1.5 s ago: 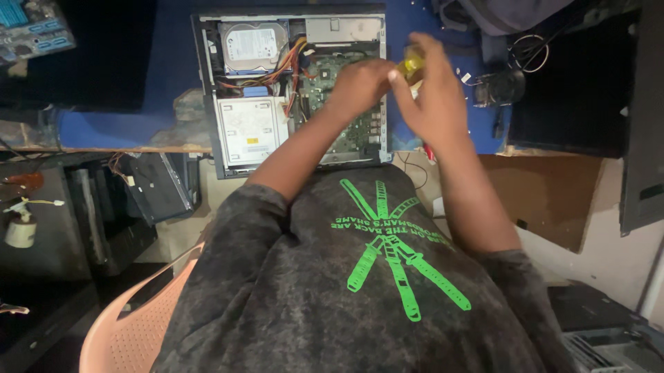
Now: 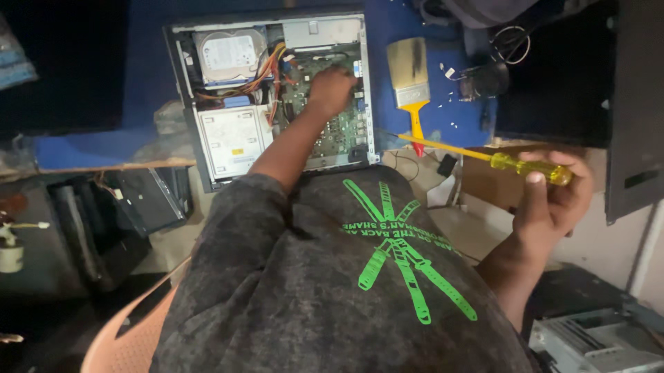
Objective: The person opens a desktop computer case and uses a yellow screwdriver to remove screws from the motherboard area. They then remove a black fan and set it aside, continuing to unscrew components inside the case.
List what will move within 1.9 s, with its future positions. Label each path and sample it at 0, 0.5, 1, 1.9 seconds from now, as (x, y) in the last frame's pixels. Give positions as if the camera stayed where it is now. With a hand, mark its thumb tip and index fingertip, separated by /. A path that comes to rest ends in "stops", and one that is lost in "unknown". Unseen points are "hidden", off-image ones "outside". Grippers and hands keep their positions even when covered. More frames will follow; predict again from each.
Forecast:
yellow screwdriver: (488, 157) (472, 164) (458, 158) (387, 103)
left hand: (346, 93)/(355, 85) (346, 89)/(347, 86) (335, 79)/(335, 70) (371, 143)/(370, 137)
right hand: (534, 172)/(554, 160) (509, 174)/(526, 165) (487, 167)/(501, 152) (386, 139)/(382, 139)

